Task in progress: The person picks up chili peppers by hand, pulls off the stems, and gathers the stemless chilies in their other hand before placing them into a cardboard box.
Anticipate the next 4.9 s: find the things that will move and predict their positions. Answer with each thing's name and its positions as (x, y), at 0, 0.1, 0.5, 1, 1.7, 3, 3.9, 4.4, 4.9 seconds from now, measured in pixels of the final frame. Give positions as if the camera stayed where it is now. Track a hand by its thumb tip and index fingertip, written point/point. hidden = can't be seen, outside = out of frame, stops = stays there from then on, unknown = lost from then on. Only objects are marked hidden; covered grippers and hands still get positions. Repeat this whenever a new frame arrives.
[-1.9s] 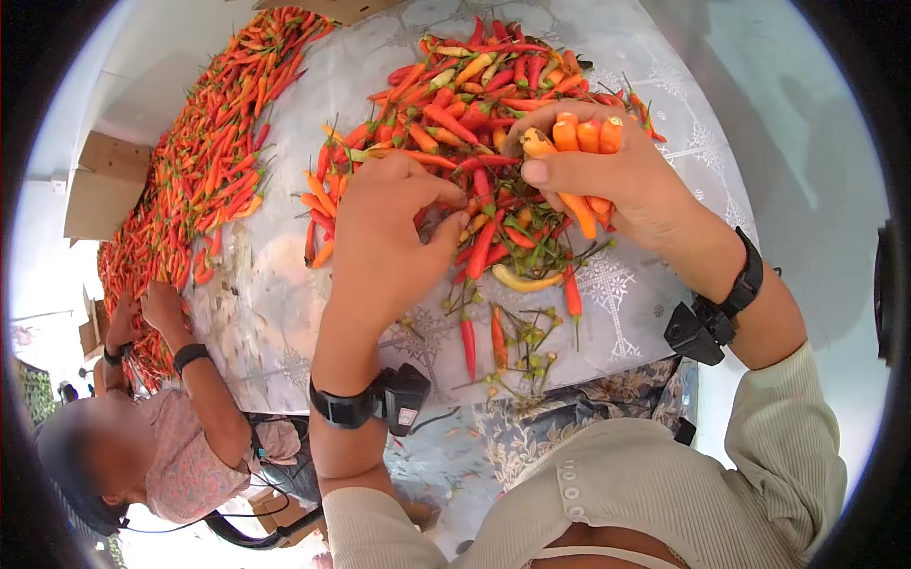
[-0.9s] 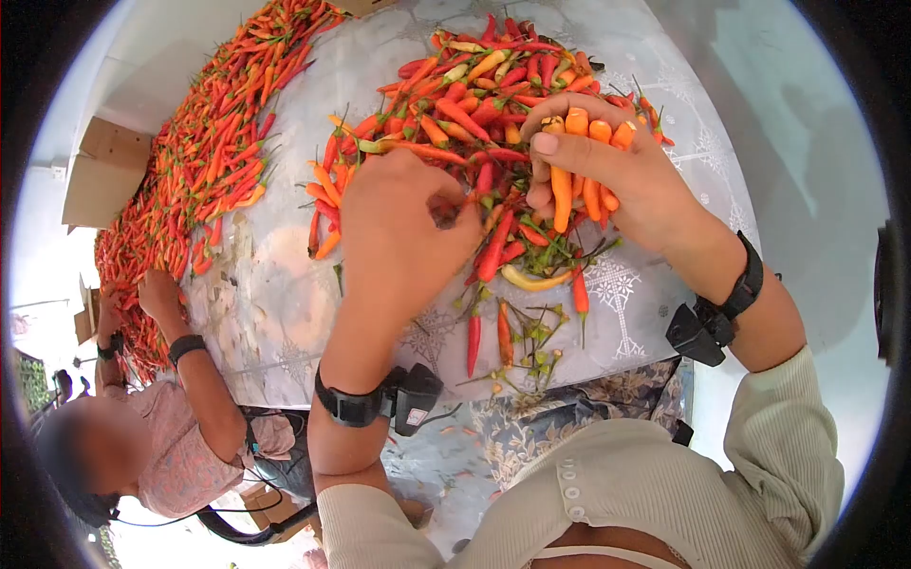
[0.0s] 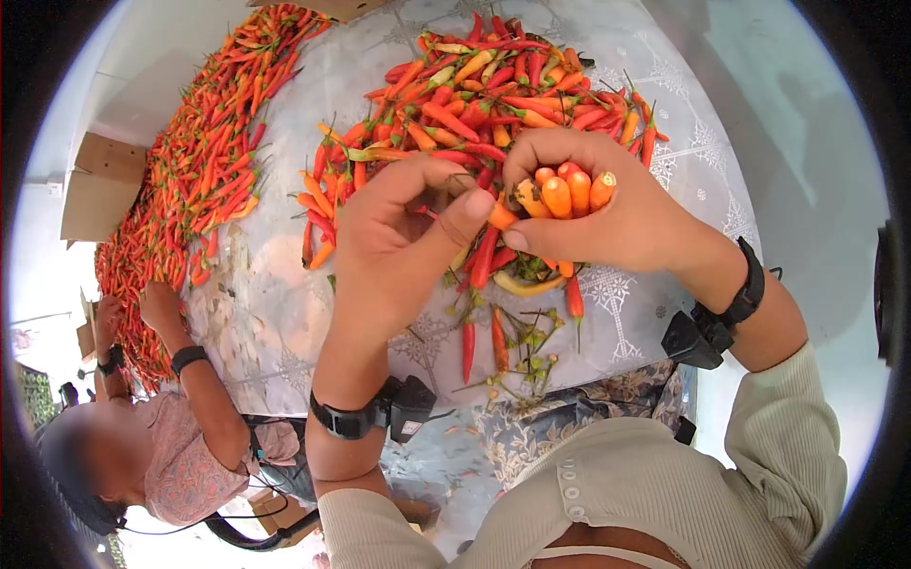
bunch of stemless orange chilies: (565, 196) (563, 196) (569, 201) (577, 195) (593, 137) (568, 184) (590, 147) (597, 132) (594, 135)
orange chili: (503, 218) (503, 218) (502, 224) (510, 216) (566, 140) hidden hidden hidden hidden
pale yellow-green chili: hidden hidden hidden (470, 231) (471, 235) (509, 210) (553, 130) (565, 112) (559, 117)
green chili stem: (467, 191) (465, 191) (458, 187) (453, 212) hidden hidden hidden hidden hidden
left hand: (481, 206)/(471, 184) (485, 201)/(478, 194) (476, 202)/(476, 199) (435, 203)/(447, 212) (451, 256)/(442, 239) (502, 226)/(481, 180) (456, 190)/(445, 171) (499, 209)/(499, 183) (440, 162)/(436, 151)
right hand: (511, 247)/(527, 207) (514, 244)/(526, 206) (516, 254)/(529, 212) (522, 243)/(534, 205) (553, 121)/(536, 111) (511, 251)/(511, 191) (534, 151)/(535, 137) (542, 124)/(547, 122) (534, 131)/(539, 133)

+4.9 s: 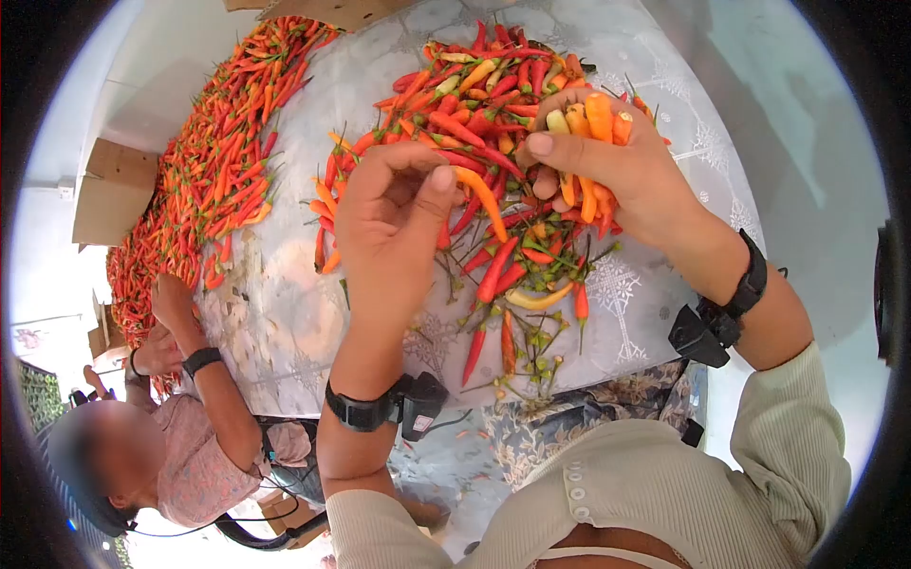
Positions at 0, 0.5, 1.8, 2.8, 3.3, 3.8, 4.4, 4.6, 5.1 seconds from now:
bunch of stemless orange chilies: (592, 142) (568, 182) (566, 199) (569, 198) (567, 200) (576, 203) (570, 220) stops
pale yellow-green chili: (558, 125) (534, 189) (533, 212) (537, 208) (531, 208) (536, 211) (534, 225) stops
long yellow-orange chili: (483, 196) (527, 223) (521, 229) (522, 224) (515, 221) (516, 227) (523, 236) (519, 241) (513, 237)
left hand: (446, 171)/(442, 160) (497, 205)/(489, 189) (497, 222)/(492, 225) (489, 229)/(488, 214) (480, 221)/(476, 211) (489, 229)/(483, 216) (504, 237)/(498, 225) (499, 242)/(492, 233) (483, 236)/(487, 230)
right hand: (534, 140)/(540, 141) (512, 232)/(523, 197) (517, 256)/(524, 217) (513, 253)/(522, 216) (512, 242)/(524, 212) (518, 260)/(520, 220) (533, 255)/(525, 221) stops

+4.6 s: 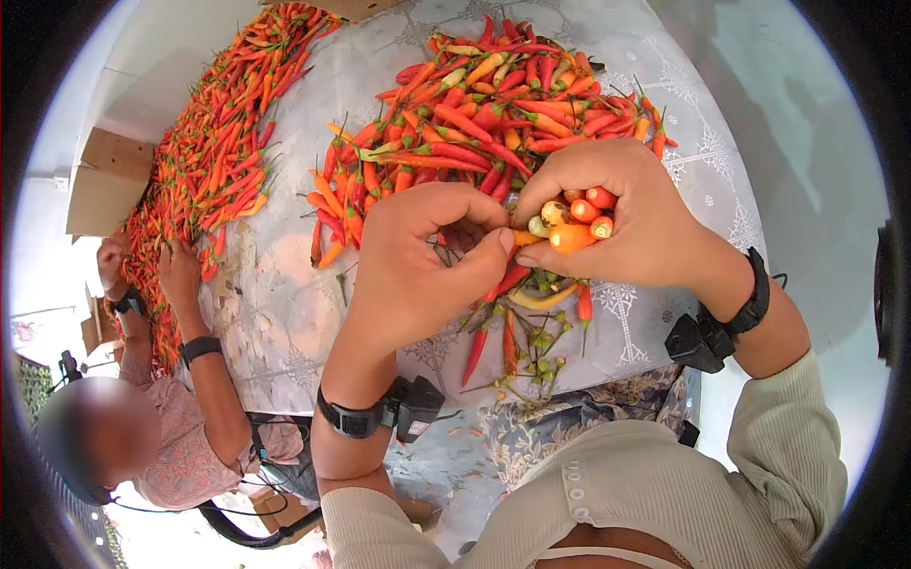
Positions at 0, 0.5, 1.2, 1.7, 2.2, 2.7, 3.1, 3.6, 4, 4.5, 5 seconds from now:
bunch of stemless orange chilies: (576, 220) (573, 217) (581, 206) (579, 205) (577, 219) (578, 217) (585, 204) (598, 166) (605, 130) stops
pale yellow-green chili: (539, 226) (536, 222) (545, 211) (543, 211) (541, 225) (540, 226) (546, 215) (562, 170) (580, 106) stops
long yellow-orange chili: (525, 238) (519, 234) (523, 223) (521, 222) (521, 236) (518, 241) (524, 238) (546, 192) (569, 140) (569, 131) (569, 131)
small yellow-orange chili: hidden hidden hidden hidden hidden hidden hidden hidden (544, 230) (528, 208) (509, 186)
green chili stem: hidden hidden hidden hidden hidden hidden (506, 246) (462, 236) (549, 386) hidden hidden
left hand: (504, 238)/(497, 229) (488, 231)/(492, 225) (494, 224)/(493, 214) (497, 230)/(489, 213) (493, 245)/(494, 233) (492, 243)/(487, 234) (497, 244)/(495, 232) (458, 244)/(459, 226) (528, 386)/(543, 374) (540, 244)/(539, 218) (500, 204)/(502, 178)
right hand: (539, 254)/(532, 219) (533, 253)/(531, 215) (526, 250)/(530, 214) (529, 246)/(529, 213) (526, 257)/(530, 224) (522, 255)/(526, 229) (528, 268)/(526, 226) (538, 207)/(534, 183) (562, 108)/(542, 93) (562, 126)/(543, 109) (559, 126)/(544, 88)

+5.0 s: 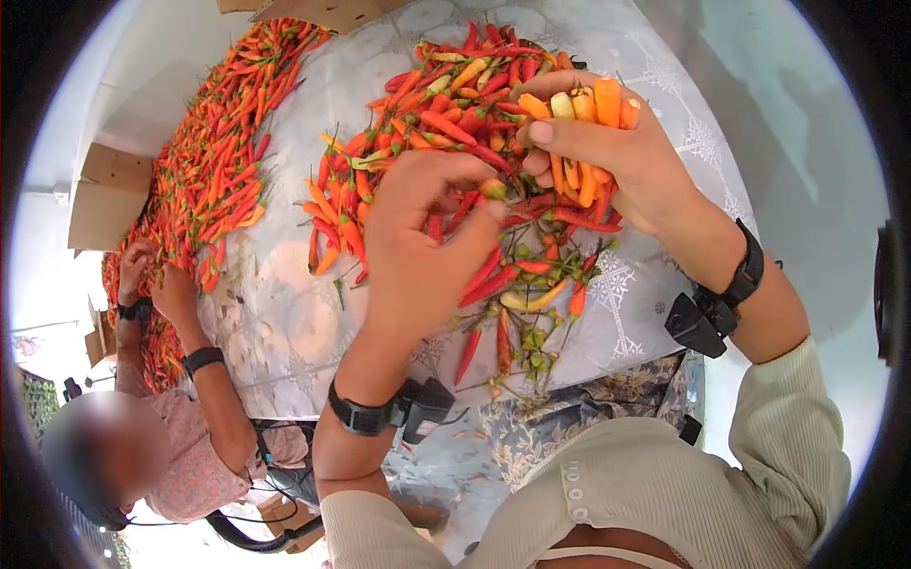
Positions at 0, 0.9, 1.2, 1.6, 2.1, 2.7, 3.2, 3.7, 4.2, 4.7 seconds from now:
bunch of stemless orange chilies: (588, 131) (560, 171) (558, 179) (563, 185) (570, 171) (602, 103) hidden outside outside hidden
pale yellow-green chili: (564, 110) (536, 173) (533, 185) (541, 191) (546, 181) hidden hidden hidden hidden hidden
long yellow-orange chili: (548, 131) (516, 166) (513, 176) (518, 184) (525, 171) hidden hidden hidden hidden hidden
small yellow-orange chili: (491, 188) (510, 194) (502, 208) (505, 220) (509, 210) (556, 85) hidden hidden hidden hidden
green chili stem: hidden (495, 196) (489, 208) (485, 215) (489, 197) hidden hidden hidden hidden hidden
left hand: (485, 206)/(486, 181) (484, 207)/(481, 186) (476, 210)/(473, 190) (465, 207)/(470, 183) (467, 201)/(459, 187) (430, 180)/(425, 171) (442, 197)/(440, 190) (444, 202)/(451, 202) (415, 181)/(419, 176) (491, 355)/(481, 336)
right hand: (536, 127)/(523, 90) (511, 218)/(508, 155) (511, 231)/(503, 167) (520, 240)/(502, 179) (518, 236)/(509, 179) (567, 76)/(555, 54) unknown

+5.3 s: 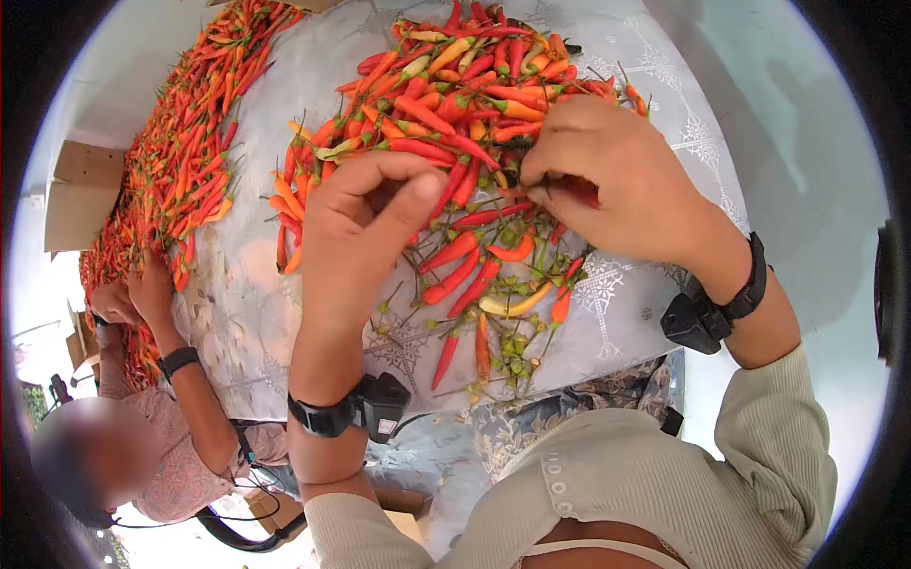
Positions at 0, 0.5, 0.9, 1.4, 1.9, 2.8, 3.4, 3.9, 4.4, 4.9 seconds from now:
slender red chili: (485, 218) (485, 218) (485, 218) (517, 210) (515, 191) (526, 182) (552, 166) (574, 153) (571, 181) (561, 194)
curved orange-red chili: (515, 252) (515, 252) (515, 252) (515, 252) (515, 252) (515, 252) (528, 262) (486, 182) (527, 173) (522, 190)
green chili stem: hidden hidden hidden hidden (480, 198) (479, 224) hidden hidden hidden hidden
left hand: (432, 174)/(437, 177) (475, 240)/(476, 223) (441, 253)/(442, 223) (486, 230)/(477, 204) (476, 212)/(464, 197) (465, 247)/(459, 228) (506, 283)/(498, 251) (471, 223)/(461, 207) (494, 221)/(471, 191) (485, 219)/(468, 199)
right hand: (548, 196)/(545, 179) (545, 152)/(544, 114) (530, 202)/(531, 183) (519, 221)/(504, 193) (518, 208)/(509, 174) (521, 196)/(518, 173) (548, 120)/(548, 115) (523, 177)/(524, 152) (516, 202)/(515, 167) (509, 227)/(516, 195)

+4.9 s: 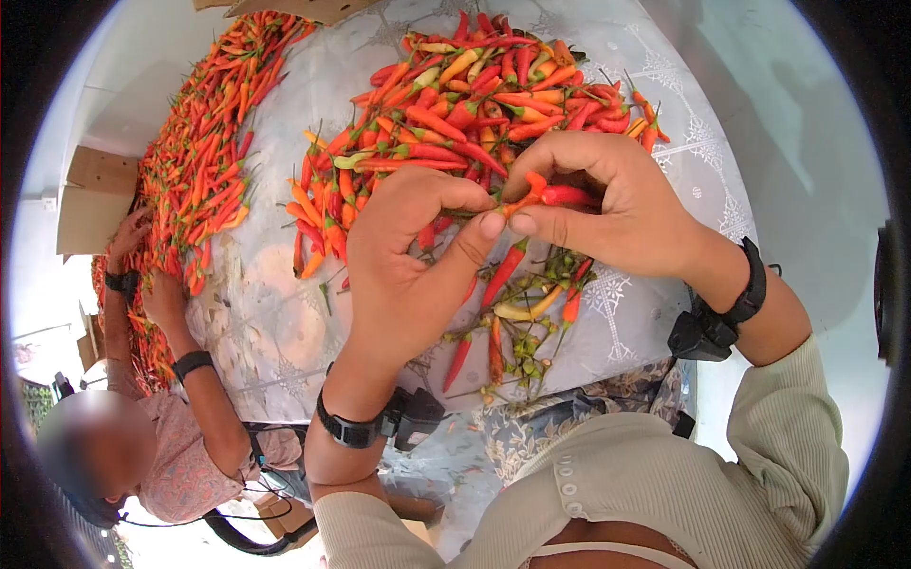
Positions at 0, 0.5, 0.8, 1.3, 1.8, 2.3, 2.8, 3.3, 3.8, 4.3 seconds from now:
slender red chili: (568, 196) (569, 218) (568, 226) (563, 209) (560, 197) (565, 198) (562, 202) (562, 199) (571, 193) hidden
curved orange-red chili: (531, 193) (541, 219) (542, 231) (535, 202) (530, 193) (524, 201) (528, 202) (534, 200) (529, 199) (517, 204)
left hand: (496, 222)/(479, 203) (502, 257)/(494, 240) (503, 265)/(498, 254) (478, 231)/(471, 229) (473, 224)/(472, 208) (479, 230)/(483, 210) (478, 237)/(482, 223) (485, 236)/(490, 229) (486, 217)/(484, 204) (482, 205)/(478, 197)
right hand: (519, 228)/(525, 198) (531, 261)/(521, 233) (533, 276)/(524, 248) (513, 237)/(523, 220) (512, 221)/(522, 198) (518, 227)/(519, 197) (518, 239)/(517, 208) (522, 239)/(519, 220) (525, 215)/(525, 197) (536, 192)/(523, 168)

